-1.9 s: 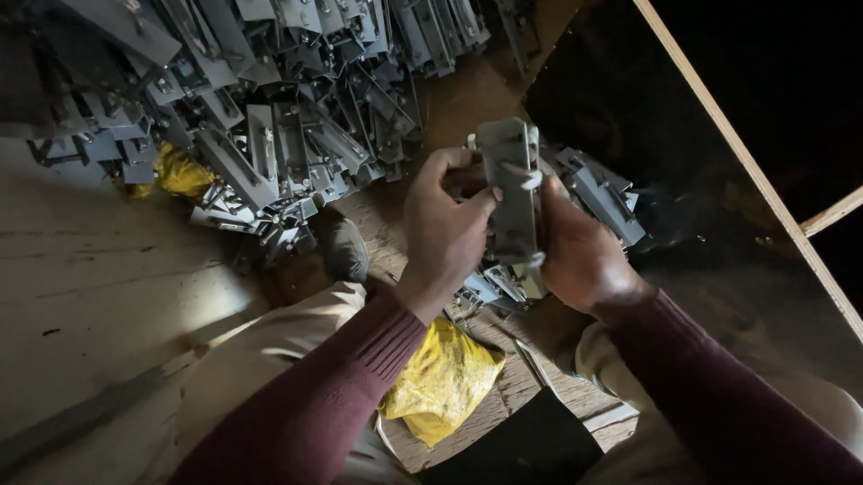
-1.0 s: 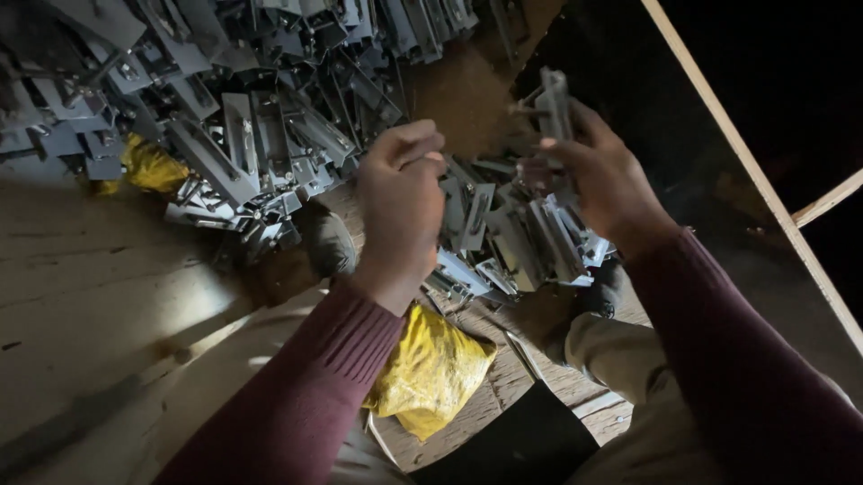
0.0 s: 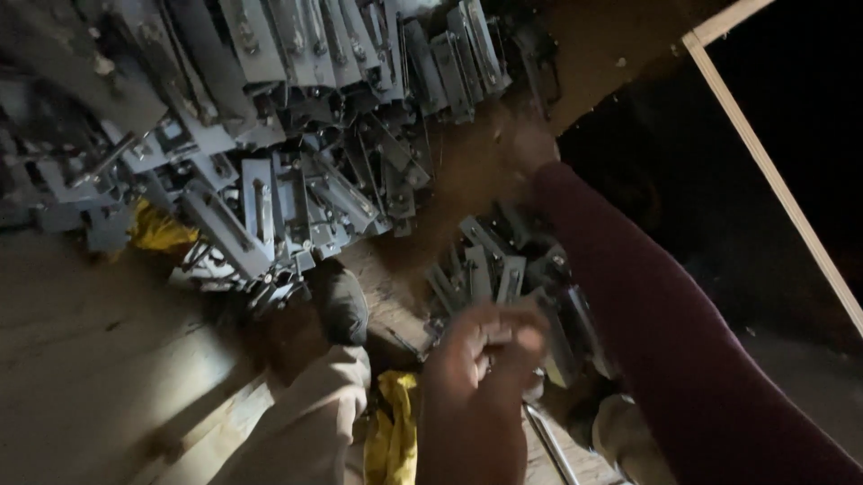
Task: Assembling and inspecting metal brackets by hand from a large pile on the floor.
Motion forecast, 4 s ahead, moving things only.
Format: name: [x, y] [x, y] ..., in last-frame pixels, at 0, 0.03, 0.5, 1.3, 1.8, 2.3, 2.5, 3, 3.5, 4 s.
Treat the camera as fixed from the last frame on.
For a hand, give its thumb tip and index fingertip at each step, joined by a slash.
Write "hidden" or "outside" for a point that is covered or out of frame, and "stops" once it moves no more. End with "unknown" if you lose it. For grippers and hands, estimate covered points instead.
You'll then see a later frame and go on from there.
grey metal angle bracket with bolts: [535, 73] [535, 73] [538, 79] [536, 122] [657, 358] [577, 347] [593, 372] [596, 361] stops
right hand: [505, 129]/[509, 140] [507, 128]/[512, 137] [524, 87]/[552, 68] [550, 166]/[536, 158] [621, 325]/[598, 348] [586, 344]/[560, 300] [637, 312]/[610, 297] [635, 313]/[608, 333] [640, 321]/[605, 332] [634, 323]/[607, 326]

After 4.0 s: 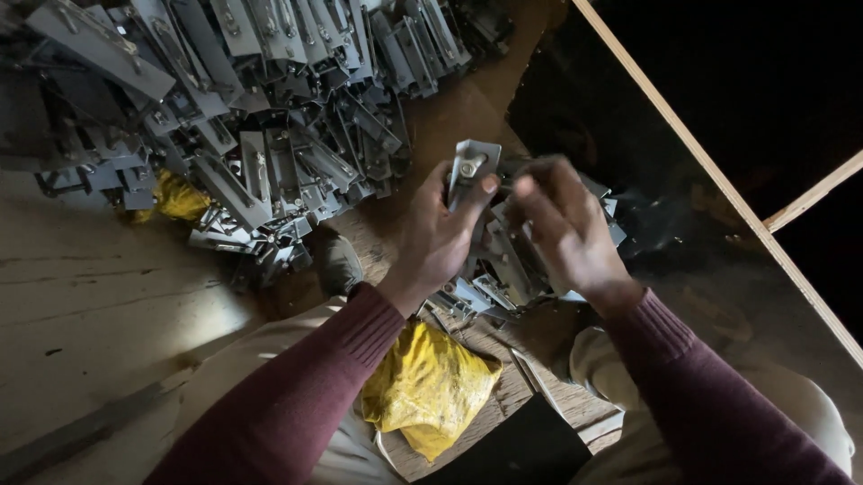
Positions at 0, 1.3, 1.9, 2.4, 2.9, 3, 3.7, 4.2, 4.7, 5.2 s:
grey metal angle bracket with bolts: [471, 191] [439, 195] [441, 195] [446, 196] [443, 195] [447, 196] [472, 196] stops
left hand: [497, 187]/[487, 198] [462, 149]/[440, 159] [456, 150]/[448, 164] [453, 150]/[445, 165] [457, 150]/[446, 160] [453, 155]/[446, 165] [499, 202]/[465, 169] [497, 200]/[462, 171] [502, 202]/[473, 168] [497, 202]/[471, 167]
right hand: [516, 183]/[510, 201] [488, 229]/[493, 223] [486, 233]/[485, 239] [486, 231]/[495, 250] [480, 239]/[493, 235] [486, 227]/[501, 252] [491, 195]/[509, 176] [492, 190]/[511, 174] [524, 177]/[499, 229] [529, 173]/[509, 206]

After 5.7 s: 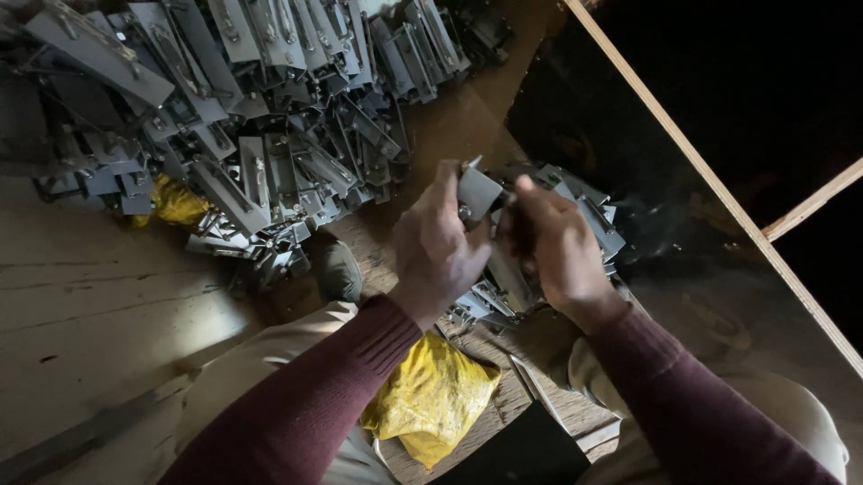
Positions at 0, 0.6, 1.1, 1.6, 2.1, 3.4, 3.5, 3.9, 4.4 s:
grey metal angle bracket with bolts: [475, 199] [409, 200] [415, 201] [410, 197] [416, 200] [442, 208] [447, 209] [479, 213] [492, 230]
left hand: [493, 208]/[473, 170] [425, 160]/[405, 164] [435, 164]/[415, 169] [426, 163]/[410, 167] [433, 164]/[420, 165] [443, 152]/[423, 157] [456, 143]/[428, 148] [450, 188]/[481, 168] [484, 182]/[542, 169]
right hand: [514, 185]/[499, 213] [463, 257]/[474, 259] [464, 252]/[478, 258] [456, 250]/[474, 251] [459, 251]/[479, 268] [517, 199]/[490, 242] [523, 184]/[490, 218] [502, 205]/[469, 220] [535, 210]/[465, 222]

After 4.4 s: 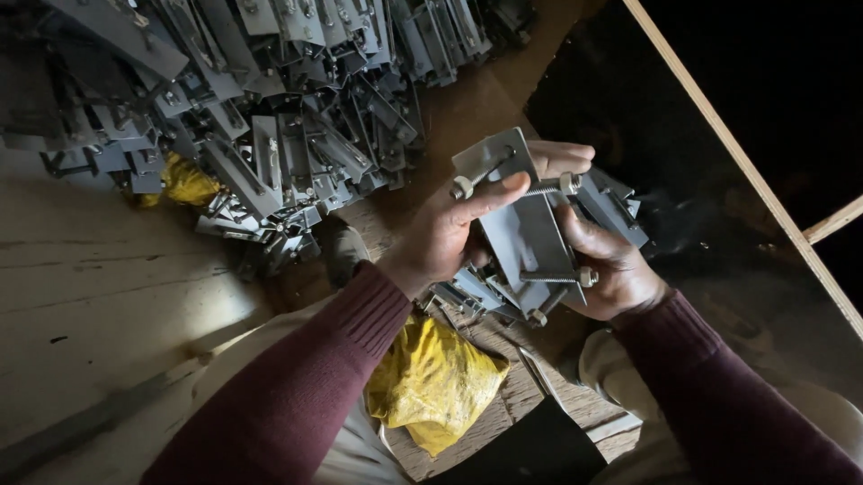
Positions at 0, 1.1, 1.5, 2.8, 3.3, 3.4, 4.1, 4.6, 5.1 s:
grey metal angle bracket with bolts: [519, 222] [557, 145] [530, 145] hidden hidden hidden hidden hidden hidden
grey metal angle bracket with bolts: hidden hidden hidden [455, 43] [439, 20] [433, 28] [432, 117] [472, 189] [508, 205]
left hand: [518, 171]/[579, 158] [458, 170]/[465, 160] [435, 158]/[455, 167] [441, 169]/[462, 185] [438, 165]/[461, 179] [436, 163]/[461, 178] [360, 87]/[428, 69] [478, 139]/[491, 172] [535, 179]/[518, 208]
right hand: [564, 202]/[486, 212] [551, 154]/[564, 130] [515, 161]/[530, 138] [444, 74]/[456, 76] [454, 25]/[468, 47] [456, 15]/[467, 46] [492, 160]/[491, 193] [526, 228]/[540, 215] [561, 177]/[537, 231]

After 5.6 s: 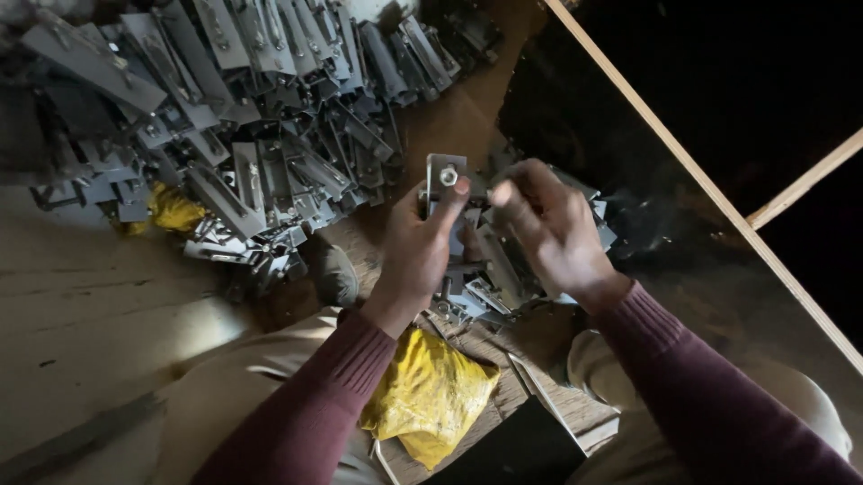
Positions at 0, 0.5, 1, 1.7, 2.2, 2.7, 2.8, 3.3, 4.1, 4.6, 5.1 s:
grey metal angle bracket with bolts: [446, 209] [430, 219] [417, 220] [423, 216] [420, 213] [431, 219] [432, 221] [444, 207] [458, 211] stops
left hand: [468, 187]/[473, 218] [438, 165]/[445, 191] [411, 167]/[425, 194] [416, 163]/[434, 191] [417, 160]/[432, 191] [437, 166]/[444, 193] [447, 173]/[451, 187] [469, 218]/[446, 199] [477, 215]/[450, 173] [473, 211]/[447, 170] [474, 208]/[444, 167]
right hand: [495, 189]/[495, 205] [471, 251]/[475, 234] [466, 251]/[472, 241] [471, 245]/[484, 257] [459, 250]/[475, 238] [474, 229]/[488, 242] [486, 215]/[495, 231] [477, 214]/[495, 188] [517, 183]/[503, 244] [521, 180]/[497, 223] [488, 202]/[505, 192]

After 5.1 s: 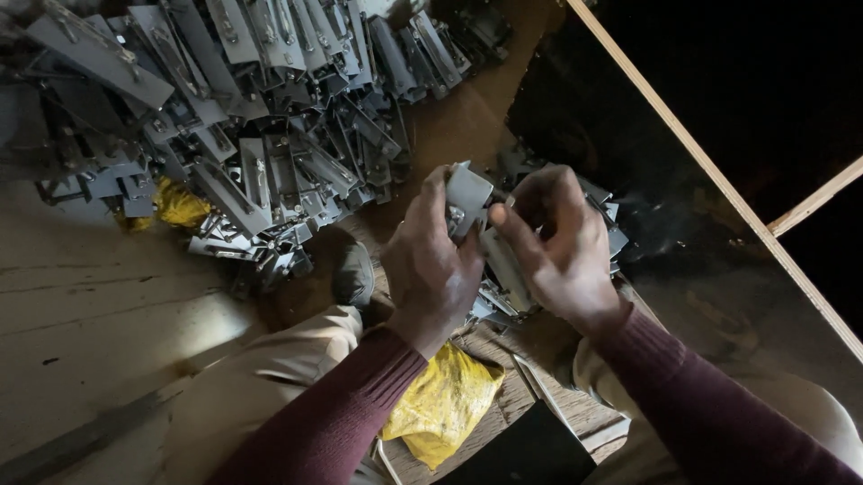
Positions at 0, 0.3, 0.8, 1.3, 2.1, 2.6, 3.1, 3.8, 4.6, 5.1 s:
grey metal angle bracket with bolts: [464, 206] [467, 209] [467, 209] [474, 212] [455, 204] [417, 198] [413, 197] stops
left hand: [482, 208]/[451, 165] [485, 213]/[456, 169] [486, 211]/[458, 168] [502, 218]/[462, 178] [481, 205]/[453, 183] [450, 171]/[407, 177] [453, 171]/[409, 178] [453, 183]/[406, 179] [451, 187]/[409, 187] [445, 181]/[418, 182]
right hand: [497, 203]/[513, 192] [518, 187]/[499, 227] [505, 196]/[501, 213] [520, 188]/[505, 231] [528, 180]/[499, 227] [467, 275]/[470, 251] [462, 272]/[474, 250] [463, 264]/[477, 266] [467, 259]/[477, 267] [460, 261]/[466, 259]

